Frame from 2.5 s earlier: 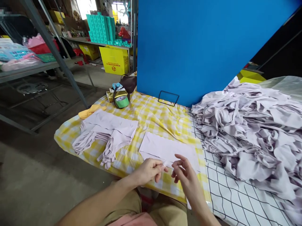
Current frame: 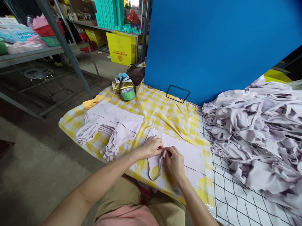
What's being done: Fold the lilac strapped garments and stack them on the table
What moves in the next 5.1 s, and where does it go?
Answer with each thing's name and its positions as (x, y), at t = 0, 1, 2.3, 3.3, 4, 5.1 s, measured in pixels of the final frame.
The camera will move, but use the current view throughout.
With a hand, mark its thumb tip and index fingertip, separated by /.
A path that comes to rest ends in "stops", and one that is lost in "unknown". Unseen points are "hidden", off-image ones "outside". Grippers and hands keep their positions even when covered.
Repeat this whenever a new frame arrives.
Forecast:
lilac strapped garment: (176, 153) (177, 154) (181, 151) (269, 134) hidden (117, 115)
left hand: (162, 150)/(161, 152) (161, 151)/(161, 153) (154, 129)/(154, 129) (171, 87)/(166, 88) (25, 53)/(27, 55) (103, 98)/(102, 95)
right hand: (168, 152)/(162, 150) (164, 155)/(160, 156) (208, 150)/(208, 153) outside/(293, 115) (164, 104)/(159, 110) (144, 119)/(145, 117)

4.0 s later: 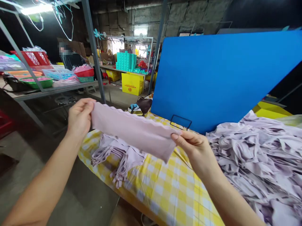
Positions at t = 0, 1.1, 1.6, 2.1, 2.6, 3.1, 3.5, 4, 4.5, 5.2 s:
lilac strapped garment: (132, 131) (126, 141) (124, 140) stops
lilac strapped garment: hidden hidden (297, 221) outside outside (200, 225) (183, 211) (170, 193) (173, 199) (173, 198)
left hand: (96, 102)/(94, 102) (118, 124)/(117, 121) unknown
right hand: (172, 136)/(169, 139) (151, 144)/(152, 142) outside outside outside (208, 197)/(205, 214) (195, 180)/(197, 190) (213, 154)/(214, 161) (212, 163)/(211, 166) (214, 160)/(212, 164)

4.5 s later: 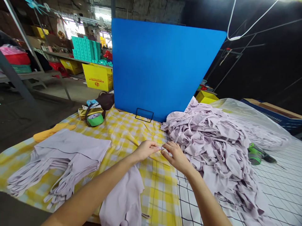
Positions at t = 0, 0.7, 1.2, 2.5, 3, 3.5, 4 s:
left hand: (162, 149)/(160, 152) (161, 149)/(162, 153) (163, 145)/(163, 147) (163, 148)/(164, 144) (162, 147)/(164, 146) (161, 149)/(161, 148) (153, 136)/(156, 136)
right hand: (162, 149)/(162, 152) (162, 146)/(162, 150) (164, 147)/(163, 150) (164, 148)/(163, 150) (164, 147)/(163, 149) (166, 146)/(165, 148) (150, 167)/(149, 155)

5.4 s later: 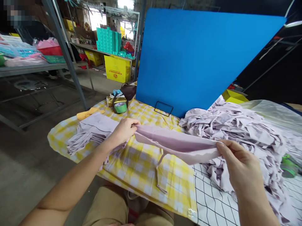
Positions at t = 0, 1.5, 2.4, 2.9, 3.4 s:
lilac strapped garment: (177, 144) (151, 162) (221, 172) hidden (175, 206)
left hand: (133, 129)/(139, 131) (140, 147)/(140, 147) (153, 132)/(149, 129) unknown
right hand: (216, 143)/(214, 146) (159, 152)/(155, 148) unknown

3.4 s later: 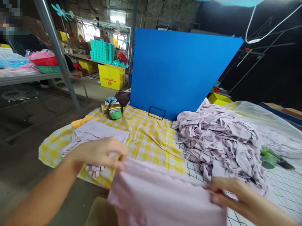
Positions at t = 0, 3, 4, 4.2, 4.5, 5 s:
lilac strapped garment: (168, 198) (155, 157) stops
left hand: (114, 147)/(107, 153) (192, 222)/(196, 211) (174, 176)/(173, 188) (167, 170)/(168, 167) (165, 164)/(165, 166) (167, 164)/(167, 164)
right hand: (208, 194)/(214, 200) (187, 217)/(187, 224) (178, 181)/(173, 181) (176, 176)/(174, 175) (173, 168)/(173, 170) (173, 166)/(170, 166)

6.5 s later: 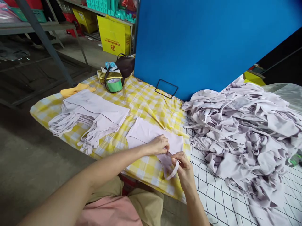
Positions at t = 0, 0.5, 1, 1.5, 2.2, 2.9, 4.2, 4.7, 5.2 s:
left hand: (167, 152)/(168, 151) (137, 141)/(144, 136) (129, 153)/(138, 146) (128, 189)/(149, 179) (137, 169)/(135, 178) (144, 145)/(146, 143) (150, 140)/(148, 140) stops
right hand: (172, 159)/(170, 160) (157, 219)/(148, 214) (115, 191)/(111, 200) (132, 197)/(136, 201) (142, 167)/(141, 156) (151, 150)/(149, 154) (155, 144)/(149, 141) (155, 143)/(149, 141) (151, 139)/(147, 139)

